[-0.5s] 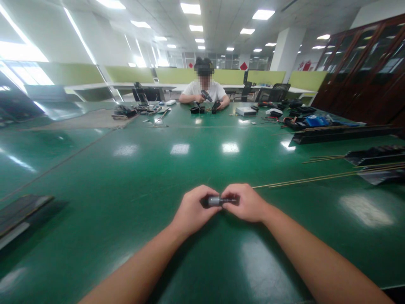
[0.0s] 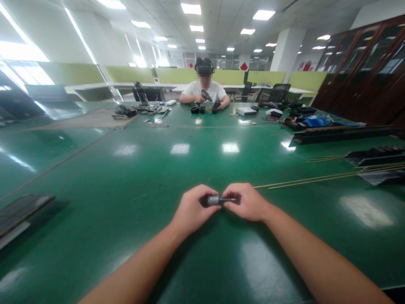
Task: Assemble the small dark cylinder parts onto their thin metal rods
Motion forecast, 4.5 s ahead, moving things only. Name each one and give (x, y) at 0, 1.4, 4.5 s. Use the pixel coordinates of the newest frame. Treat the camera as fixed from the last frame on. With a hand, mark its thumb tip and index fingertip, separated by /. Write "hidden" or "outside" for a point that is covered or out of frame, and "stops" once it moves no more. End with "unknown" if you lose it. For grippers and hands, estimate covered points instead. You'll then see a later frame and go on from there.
small dark cylinder with thin metal rod: (215, 200) (209, 195) (32, 276)
left hand: (218, 206)/(217, 197) (212, 199)/(212, 191) (189, 206)/(193, 192)

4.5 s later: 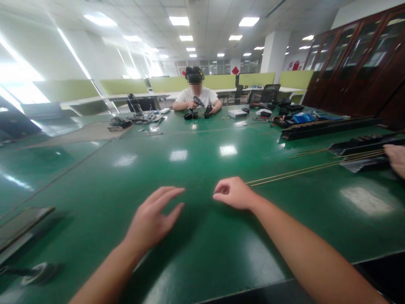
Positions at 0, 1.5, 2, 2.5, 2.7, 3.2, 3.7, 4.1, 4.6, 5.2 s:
small dark cylinder with thin metal rod: (37, 273) (37, 273) (130, 223) (178, 197) (191, 190) (207, 198) (206, 196) (207, 196) (207, 194) (205, 192)
right hand: (215, 197)/(216, 196) (213, 204)/(216, 201) (213, 204)/(216, 201) (213, 205)/(216, 202) (214, 204)/(216, 202) (218, 206)/(216, 205) (217, 207)/(214, 203) (214, 207)/(213, 203) (214, 207)/(214, 203) (216, 201)/(214, 198)

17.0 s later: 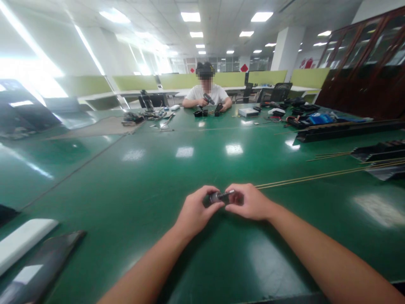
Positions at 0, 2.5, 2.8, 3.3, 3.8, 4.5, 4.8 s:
small dark cylinder with thin metal rod: (218, 198) (220, 209) stops
smartphone: (46, 266) hidden (9, 267) (23, 255) (27, 257) (21, 256) (20, 258)
right hand: (226, 209)/(224, 200) (228, 212)/(224, 212) stops

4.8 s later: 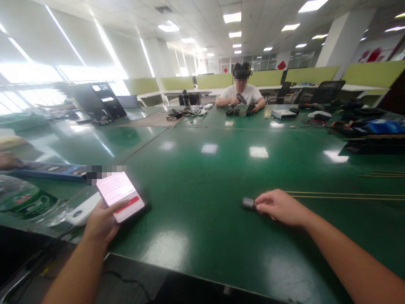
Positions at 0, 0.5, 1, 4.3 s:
smartphone: (121, 197) (118, 202) (118, 202) (123, 211)
left hand: (134, 202)/(128, 187) (120, 200)/(124, 185) (111, 200)/(120, 182) (132, 218)/(96, 198)

